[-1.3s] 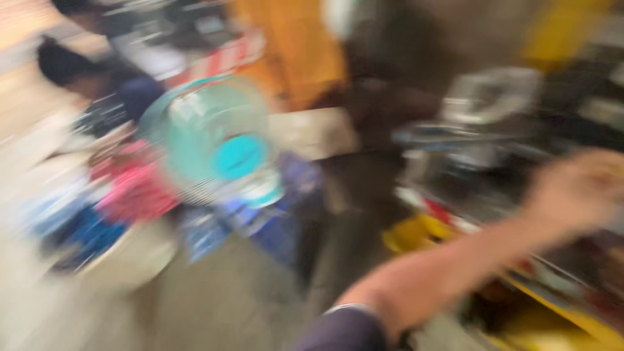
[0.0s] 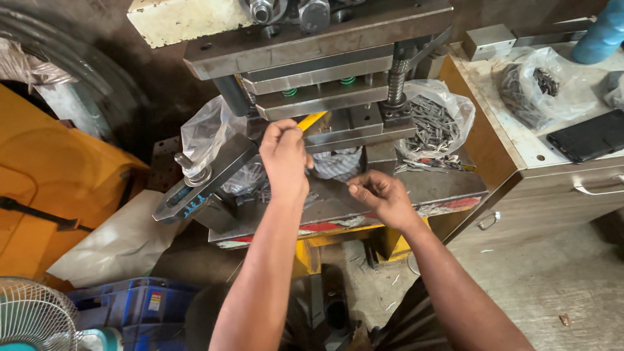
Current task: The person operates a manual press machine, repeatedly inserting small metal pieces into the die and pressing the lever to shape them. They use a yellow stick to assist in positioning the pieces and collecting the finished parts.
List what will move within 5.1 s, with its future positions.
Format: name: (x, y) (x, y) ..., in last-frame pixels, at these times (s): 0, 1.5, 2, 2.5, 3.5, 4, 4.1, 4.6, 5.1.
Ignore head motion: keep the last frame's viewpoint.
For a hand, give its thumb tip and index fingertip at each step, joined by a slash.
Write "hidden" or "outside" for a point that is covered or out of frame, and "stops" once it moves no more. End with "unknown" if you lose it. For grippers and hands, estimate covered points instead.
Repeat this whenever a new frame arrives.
yellow stick: (310, 122) hidden hidden (332, 272) (352, 271) stops

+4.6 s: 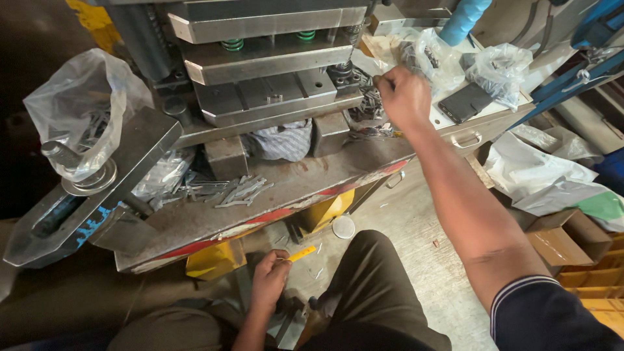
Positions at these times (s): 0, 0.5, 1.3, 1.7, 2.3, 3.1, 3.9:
small metal strip: hidden hidden (404, 96) (383, 88) (380, 84) (306, 80) hidden
right hand: (377, 79)/(385, 82) (381, 79)/(387, 85) (389, 88)/(391, 92) (383, 87)/(380, 82) (383, 85)/(382, 83) (315, 94)/(316, 81) (285, 95)/(294, 57)

